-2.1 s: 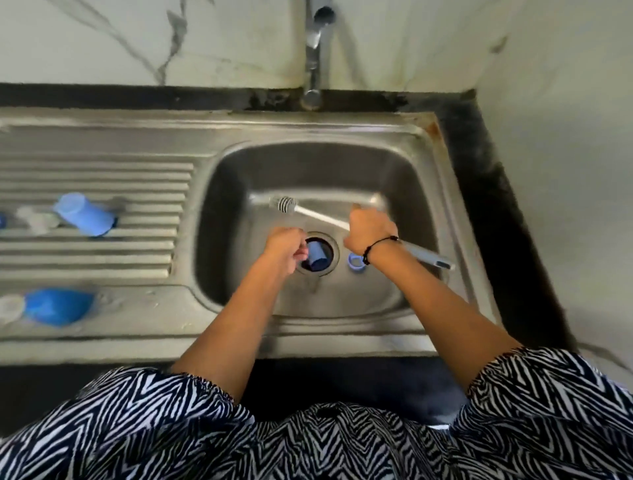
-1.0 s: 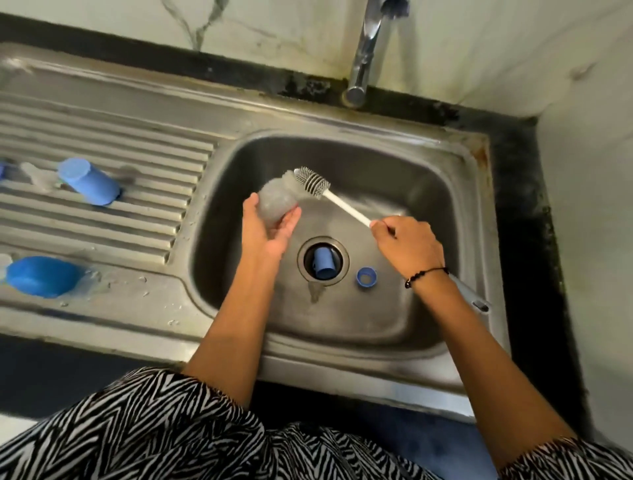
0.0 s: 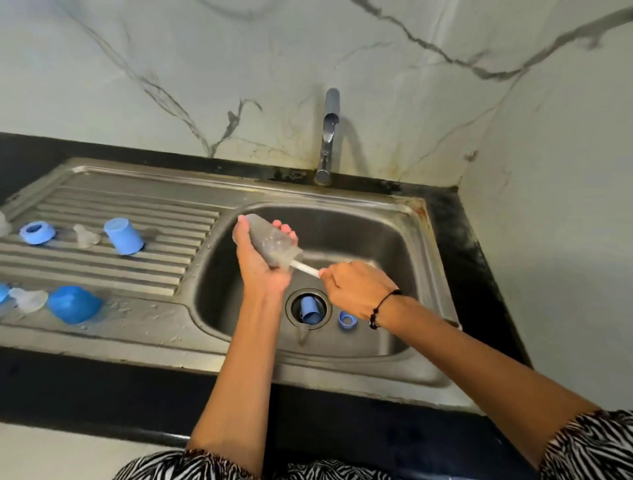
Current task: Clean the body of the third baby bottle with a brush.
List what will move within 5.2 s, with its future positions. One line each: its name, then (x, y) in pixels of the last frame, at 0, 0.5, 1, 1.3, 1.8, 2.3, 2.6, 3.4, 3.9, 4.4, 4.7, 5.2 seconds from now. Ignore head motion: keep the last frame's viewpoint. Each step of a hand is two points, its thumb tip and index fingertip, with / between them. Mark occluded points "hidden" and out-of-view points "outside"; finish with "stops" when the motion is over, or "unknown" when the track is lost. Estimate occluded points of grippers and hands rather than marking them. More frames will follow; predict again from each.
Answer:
bottle brush with grey handle: (338, 280) (340, 267) (317, 249) (326, 239) (308, 239) (298, 238) (289, 249) (298, 237) (303, 239) (299, 248) (311, 251) (316, 245)
clear baby bottle body: (267, 240) (263, 220) (240, 208) (266, 191) (246, 187) (243, 186) (228, 198) (239, 171) (237, 183) (219, 182) (233, 186) (244, 179)
left hand: (245, 214)/(274, 221) (255, 200)/(272, 197) (233, 194)/(254, 192) (247, 182)/(267, 184) (234, 168)/(252, 175) (225, 170)/(244, 175) (225, 182)/(246, 184) (225, 166)/(242, 162) (227, 175)/(231, 168) (229, 180)/(236, 175) (242, 180)/(237, 178) (262, 179)/(258, 179)
right hand: (320, 267)/(329, 288) (323, 253)/(338, 276) (294, 234)/(307, 249) (303, 222)/(318, 237) (289, 223)/(304, 240) (283, 221)/(295, 241) (277, 236)/(287, 260) (283, 219)/(293, 246) (288, 224)/(299, 248) (283, 230)/(294, 254) (292, 233)/(305, 249) (298, 227)/(309, 247)

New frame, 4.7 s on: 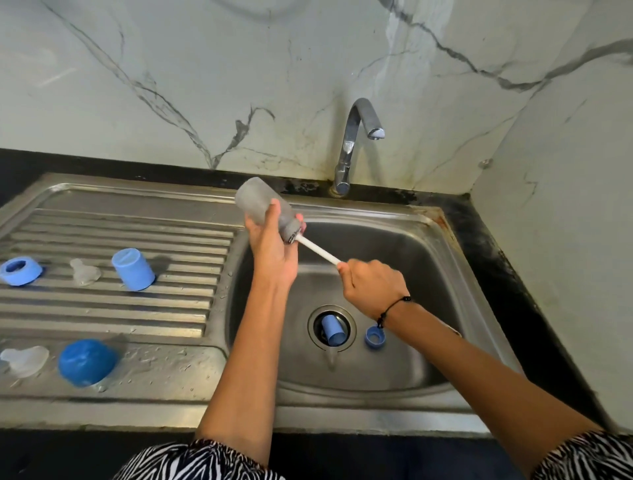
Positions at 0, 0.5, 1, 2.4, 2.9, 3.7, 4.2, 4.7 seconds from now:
bottle brush with grey handle: (358, 276) (364, 270) (366, 266) (360, 280) (362, 277) (349, 292) (351, 288) (387, 280)
clear baby bottle body: (266, 208) (279, 200) (278, 188) (288, 215) (293, 218) (283, 228) (280, 228) (269, 234)
left hand: (279, 202)/(268, 198) (303, 201)/(291, 198) (299, 196)/(303, 195) (279, 202)/(291, 205) (279, 203)/(281, 201) (280, 201)/(293, 204) (291, 214)/(293, 215) (265, 212)/(267, 217)
right hand: (338, 259)/(348, 273) (345, 252)/(354, 271) (348, 246)/(356, 266) (338, 259)/(348, 277) (340, 257)/(351, 273) (328, 275)/(346, 299) (331, 270)/(343, 289) (369, 269)/(379, 281)

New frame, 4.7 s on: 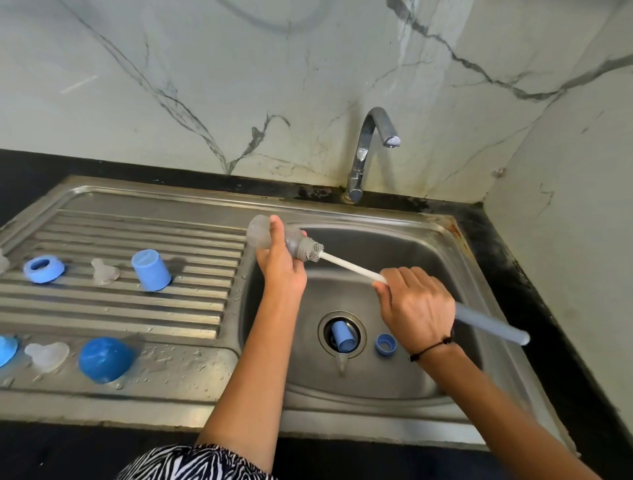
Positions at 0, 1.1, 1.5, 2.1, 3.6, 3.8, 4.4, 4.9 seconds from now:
bottle brush with grey handle: (401, 287) (368, 272) (374, 299) (369, 294) (374, 292) (376, 279) (373, 280) (372, 300)
clear baby bottle body: (283, 239) (266, 230) (262, 233) (261, 217) (268, 219) (277, 214) (273, 217) (265, 223)
left hand: (280, 217)/(282, 222) (278, 219)/(272, 226) (294, 227)/(267, 240) (288, 223)/(288, 221) (292, 229)/(280, 221) (300, 230)/(288, 216) (301, 229)/(298, 222) (287, 220)/(292, 220)
right hand: (383, 275)/(392, 288) (352, 255)/(346, 252) (353, 280)/(349, 264) (354, 276)/(353, 278) (360, 275)/(358, 276) (361, 261)/(360, 264) (359, 266)/(358, 264) (359, 285)/(352, 255)

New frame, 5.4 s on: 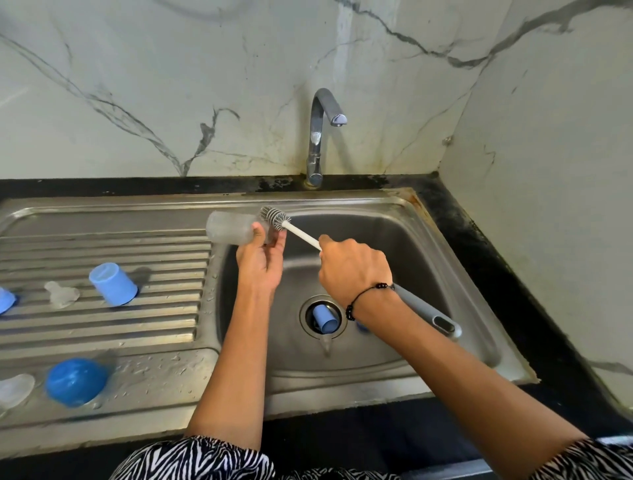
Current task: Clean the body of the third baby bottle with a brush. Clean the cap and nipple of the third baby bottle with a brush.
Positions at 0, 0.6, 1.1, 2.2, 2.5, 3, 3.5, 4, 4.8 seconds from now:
bottle brush with grey handle: (346, 264) (343, 265) (346, 264) (355, 259) (347, 260) (349, 274) (380, 294) (388, 293) (392, 279)
clear baby bottle body: (237, 229) (231, 232) (253, 217) (257, 234) (278, 227) (271, 233) (272, 282) hidden hidden
small blue screw ring: (362, 326) (362, 326) (362, 326) (362, 326) (362, 326) (362, 326) (362, 326) (362, 326) (324, 274)
left hand: (262, 220)/(266, 219) (240, 213)/(259, 213) (274, 223)/(284, 224) (274, 223)/(282, 231) (296, 230)/(305, 235) (291, 235)/(295, 245) (293, 286)/(277, 298) (297, 307)/(273, 290) (321, 264)/(324, 268)
right hand: (330, 247)/(326, 237) (328, 251)/(322, 244) (327, 253)/(325, 255) (343, 258)/(339, 257) (322, 247)/(323, 245) (329, 262)/(332, 263) (364, 289)/(362, 287) (374, 285)/(371, 285) (379, 268)/(379, 279)

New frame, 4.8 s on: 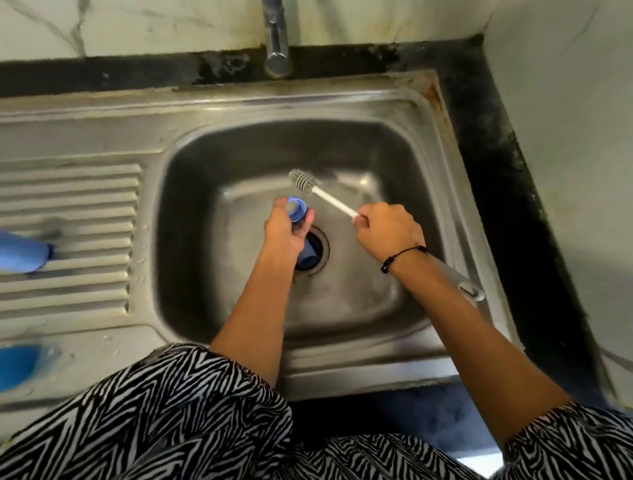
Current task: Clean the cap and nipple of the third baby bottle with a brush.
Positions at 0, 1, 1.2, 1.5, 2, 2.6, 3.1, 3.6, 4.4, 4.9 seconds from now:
bottle brush with grey handle: (378, 228) (329, 229) (334, 226) (330, 244) (310, 259) (309, 263) (300, 270) (326, 254) (333, 236) (325, 266)
small blue screw ring: (296, 209) (220, 186) (208, 183) (211, 177) (203, 219) (202, 228) (186, 228) (209, 214) (187, 234) (230, 235)
left hand: (292, 196)/(295, 203) (222, 173)/(240, 171) (208, 163)/(237, 165) (215, 163)/(241, 156) (210, 178)/(213, 188) (162, 209)/(195, 191) (145, 199)/(192, 178) (206, 187)/(212, 193) (191, 190)/(197, 187) (234, 206)/(233, 219)
right hand: (363, 214)/(361, 226) (303, 224)/(302, 202) (322, 229)/(322, 212) (300, 229)/(303, 235) (287, 250)/(281, 263) (289, 254)/(294, 266) (275, 259)/(280, 283) (302, 259)/(301, 241) (297, 236)/(287, 254) (297, 267)/(306, 278)

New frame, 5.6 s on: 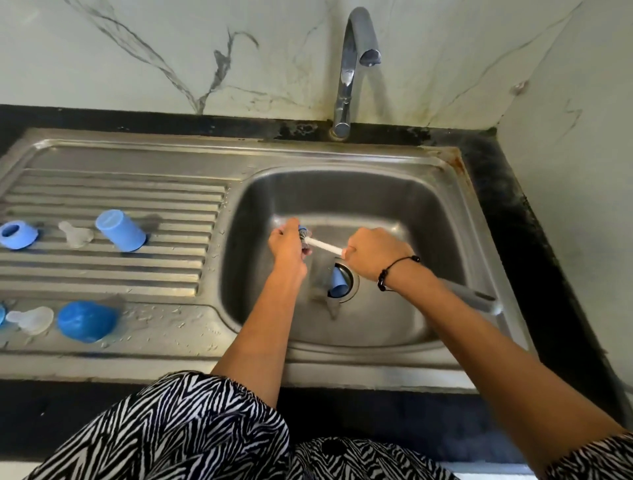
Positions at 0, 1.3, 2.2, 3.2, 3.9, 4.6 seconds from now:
bottle brush with grey handle: (384, 264) (402, 279) (404, 272) (388, 294) (406, 282) (429, 253)
small blue screw ring: (301, 236) (286, 303) (282, 291) hidden hidden hidden
clear bottle nipple: (333, 308) (333, 308) hidden (292, 236) (276, 232) (302, 224)
left hand: (299, 221)/(299, 226) (304, 291)/(284, 272) (336, 268)/(341, 268) (291, 227)/(302, 227) (302, 214)/(306, 226) (317, 204)/(320, 211)
right hand: (344, 245)/(350, 252) (376, 258)/(376, 268) (380, 250)/(378, 260) (372, 301)/(369, 314) (374, 290)/(379, 288) (387, 241)/(389, 244)

